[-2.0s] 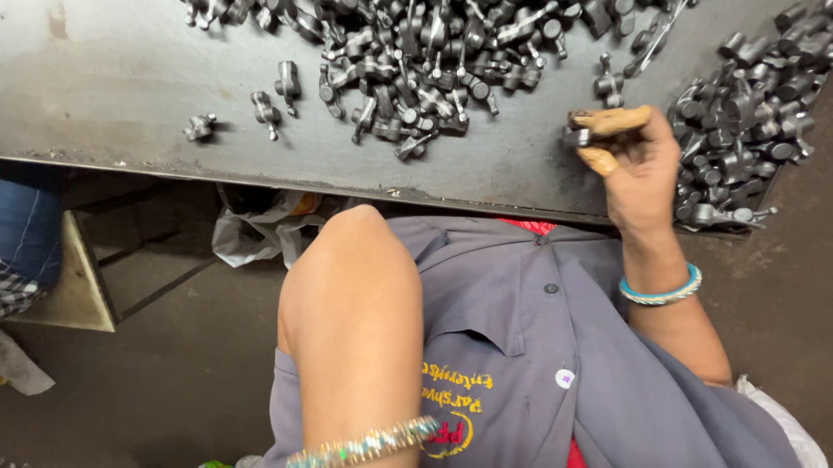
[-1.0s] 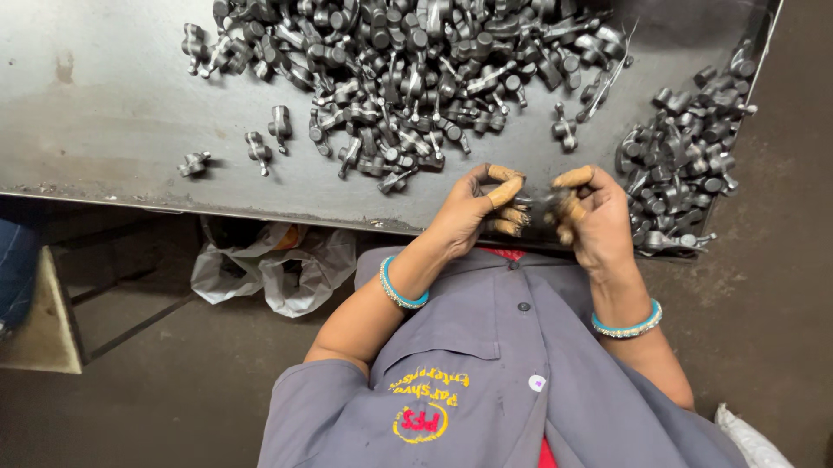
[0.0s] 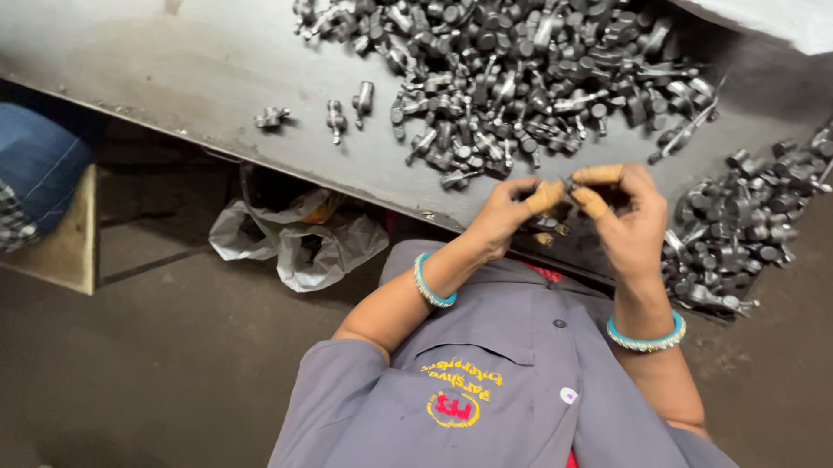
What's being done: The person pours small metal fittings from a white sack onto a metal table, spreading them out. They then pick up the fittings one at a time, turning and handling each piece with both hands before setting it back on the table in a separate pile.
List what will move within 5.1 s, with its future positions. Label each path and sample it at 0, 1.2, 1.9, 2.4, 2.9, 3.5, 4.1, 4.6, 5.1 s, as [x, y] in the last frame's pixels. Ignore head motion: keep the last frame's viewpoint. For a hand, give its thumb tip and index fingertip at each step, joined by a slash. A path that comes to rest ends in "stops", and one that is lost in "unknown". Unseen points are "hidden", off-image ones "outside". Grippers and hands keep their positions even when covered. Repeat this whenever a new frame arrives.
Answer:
small metal fitting: [543, 224] hidden [541, 241] [535, 238] [536, 246] [539, 246] [533, 249] [535, 251] [536, 256]
small metal fitting: hidden [600, 189] [589, 227] [557, 228] [561, 233] [558, 237] hidden hidden hidden
small metal fitting: hidden hidden hidden [608, 144] [644, 203] [605, 228] [570, 250] [567, 255] [572, 243]
left hand: [557, 193]/[562, 195] [552, 194]/[543, 149] [555, 197]/[576, 210] [547, 197]/[570, 209] [551, 204]/[582, 220] [553, 205]/[587, 216] [546, 210]/[585, 215] [552, 218]/[582, 220] [555, 220]/[583, 223]
right hand: [575, 192]/[579, 176] [588, 202]/[616, 181] [608, 221]/[612, 203] [589, 165]/[608, 135] [658, 210]/[653, 194] [616, 233]/[621, 216] [570, 256]/[578, 237] [550, 267]/[579, 240] [601, 254]/[609, 241]

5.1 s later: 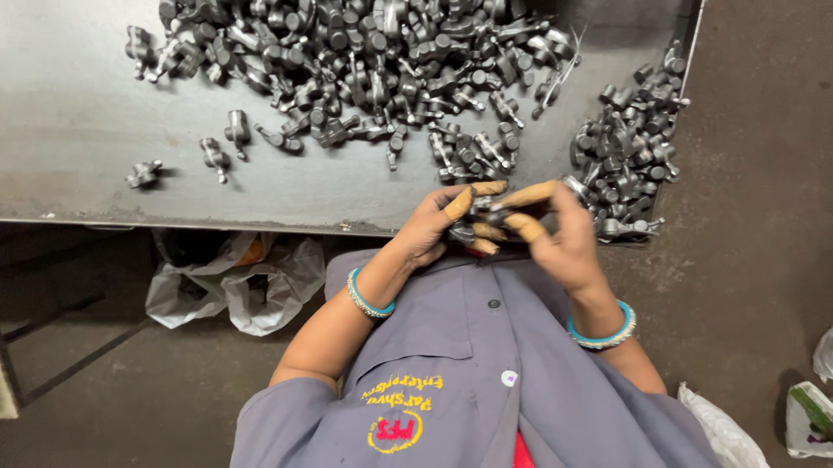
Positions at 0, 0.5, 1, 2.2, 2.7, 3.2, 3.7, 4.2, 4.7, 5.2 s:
small metal fitting: [462, 234] [456, 231] [457, 229] [455, 225] [441, 238] [441, 236] [439, 233] [439, 233] [450, 205] hidden
small metal fitting: hidden [509, 137] [536, 156] [459, 199] hidden hidden hidden hidden hidden hidden
small metal fitting: hidden [507, 108] [507, 108] [526, 135] [453, 201] [453, 202] [448, 198] hidden hidden hidden
small metal fitting: hidden hidden hidden hidden [486, 137] [520, 138] [496, 181] [464, 202] [464, 164] hidden
small metal fitting: hidden hidden hidden hidden hidden hidden hidden [521, 168] [545, 134] [582, 42]
left hand: [467, 194]/[497, 189] [460, 193]/[493, 190] [459, 189]/[494, 187] [439, 165]/[493, 182] [436, 167]/[487, 178] [438, 165]/[491, 178] [433, 163]/[485, 173] [434, 166]/[483, 179] [429, 120]/[487, 128] outside
right hand: [517, 214]/[521, 200] [532, 161]/[552, 145] [536, 172]/[548, 131] [551, 135]/[558, 123] [493, 151]/[500, 137] [513, 152]/[525, 127] [514, 173]/[512, 154] [534, 173]/[539, 151] [565, 135]/[553, 114] [559, 56]/[584, 20]

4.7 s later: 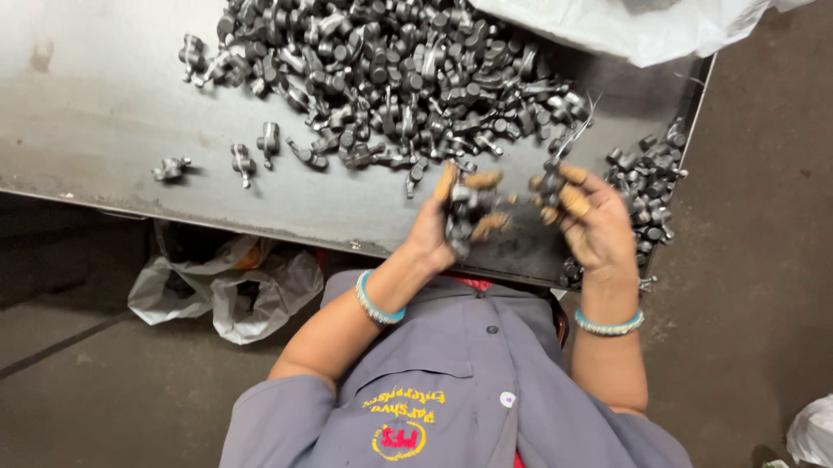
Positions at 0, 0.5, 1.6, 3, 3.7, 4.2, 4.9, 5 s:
small metal fitting: [551, 186] [591, 111] hidden hidden hidden hidden hidden hidden
small metal fitting: [560, 144] [560, 144] [535, 211] [549, 200] [647, 213] hidden hidden hidden
thin white plastic strip: [578, 130] hidden [571, 140] [481, 68] stops
small metal fitting: hidden hidden hidden [493, 189] [493, 192] [489, 184] [475, 223] [470, 222]
left hand: [447, 159]/[498, 173] [562, 3]/outside [493, 211]/[488, 179] [485, 202]/[487, 181] [483, 202]/[482, 179] [462, 191]/[462, 163] [467, 180]/[496, 207] [462, 183]/[488, 209]
right hand: [568, 189]/[559, 169] [570, 120]/[595, 94] [550, 219]/[558, 197] [543, 216]/[572, 195] [632, 208]/[655, 205] [505, 192]/[514, 181] [507, 191]/[527, 173] [490, 178]/[523, 154]

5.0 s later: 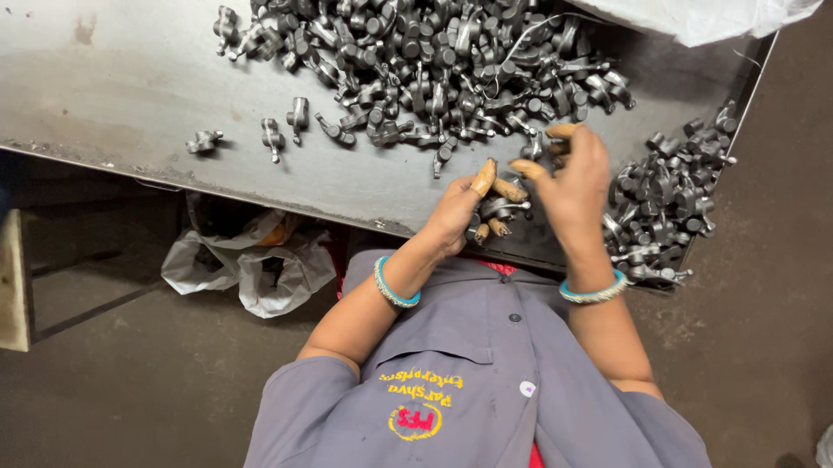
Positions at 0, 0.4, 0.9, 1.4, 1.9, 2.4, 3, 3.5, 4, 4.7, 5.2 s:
thin white plastic strip: [515, 43] [515, 43] [515, 43] [515, 43] [515, 43] [515, 43] hidden hidden [531, 151] [531, 152] [540, 182]
small metal fitting: [496, 208] [471, 220] [457, 213] [461, 225] [463, 222] [486, 196] hidden hidden hidden hidden hidden
small metal fitting: [512, 208] [500, 205] [471, 197] [477, 213] [474, 212] [501, 182] hidden hidden hidden hidden hidden
small metal fitting: [535, 148] [551, 161] [520, 190] [487, 198] [480, 198] [508, 162] hidden hidden hidden hidden hidden
small metal fitting: hidden hidden hidden hidden [531, 121] [579, 129] [589, 20] hidden hidden hidden hidden
left hand: [489, 168]/[515, 196] [483, 169]/[509, 193] [458, 152]/[494, 176] [484, 176]/[505, 181] [470, 161]/[499, 179] [488, 118]/[532, 143] [568, 27]/outside [453, 182]/[453, 95] [466, 178]/[474, 126] [485, 183]/[484, 139] [504, 176]/[527, 175]
right hand: [519, 163]/[556, 138] [544, 175]/[566, 152] [520, 203]/[537, 180] [544, 204]/[547, 187] [536, 131]/[542, 114] [610, 128]/[614, 120] [596, 47]/[615, 24] [493, 127]/[503, 73] [528, 214]/[535, 185] [559, 164]/[586, 136] [568, 186]/[569, 170]

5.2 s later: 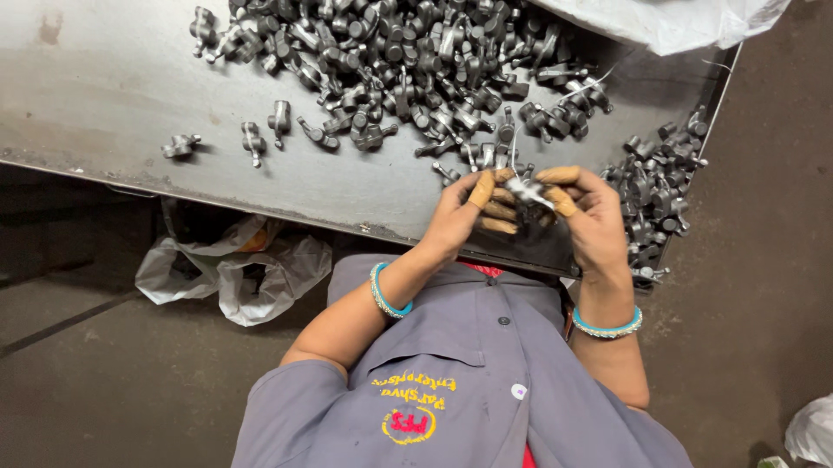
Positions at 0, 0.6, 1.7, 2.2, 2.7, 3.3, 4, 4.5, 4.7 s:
thin white plastic strip: [523, 185] [578, 147] hidden hidden hidden hidden hidden hidden hidden
small metal fitting: [526, 198] [463, 207] [467, 216] hidden hidden [496, 243] [468, 230] [466, 237] [476, 244]
small metal fitting: hidden [548, 205] [552, 213] [565, 197] [554, 212] [563, 225] [481, 216] [479, 227] [479, 226]
small metal fitting: hidden hidden hidden hidden hidden hidden [555, 200] [550, 217] [521, 226]
left hand: [488, 179]/[510, 178] [458, 170]/[482, 192] [490, 225]/[478, 214] [512, 232]/[511, 219] [518, 222]/[522, 209] [531, 215]/[531, 216] [478, 184]/[493, 190] [491, 191]/[503, 200] [491, 192]/[512, 210]
right hand: [550, 189]/[550, 173] [574, 156]/[593, 143] [535, 232]/[551, 198] [562, 208]/[573, 185] [555, 223]/[568, 203] [589, 212]/[579, 212] [534, 205]/[552, 187] [565, 205]/[568, 195] [546, 216]/[547, 202]

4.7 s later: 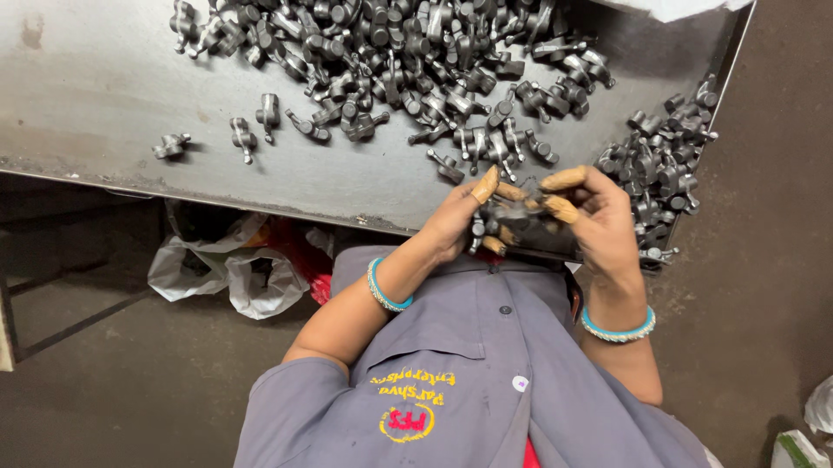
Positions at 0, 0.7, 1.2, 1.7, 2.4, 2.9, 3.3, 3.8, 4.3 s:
small metal fitting: [478, 231] [470, 230] [460, 229] [438, 220] [462, 233] [458, 236] [458, 235] [449, 232] [449, 231]
small metal fitting: [523, 212] [486, 220] [469, 212] [445, 201] hidden hidden hidden hidden hidden
small metal fitting: [540, 149] [556, 168] [488, 203] [463, 194] hidden hidden hidden hidden hidden
small metal fitting: hidden hidden [502, 149] [509, 153] [487, 202] [482, 213] [480, 212] [474, 214] [478, 219]
small metal fitting: hidden hidden hidden hidden [516, 129] [542, 166] [538, 180] [474, 196] [472, 202]
small metal fitting: hidden hidden hidden hidden hidden [507, 163] [507, 163] [510, 168] [538, 179]
left hand: [491, 178]/[514, 195] [486, 175]/[511, 191] [468, 165]/[501, 185] [439, 156]/[472, 169] [470, 177]/[496, 187] [468, 180]/[500, 195] [465, 179]/[500, 192] [452, 179]/[489, 186] [454, 180]/[496, 189]
right hand: [548, 201]/[549, 186] [571, 171]/[561, 152] [520, 160]/[526, 140] [510, 163]/[526, 141] [509, 140]/[517, 118] [539, 177]/[553, 153] [558, 178]/[551, 162] [530, 175]/[516, 152] [550, 186]/[555, 168]

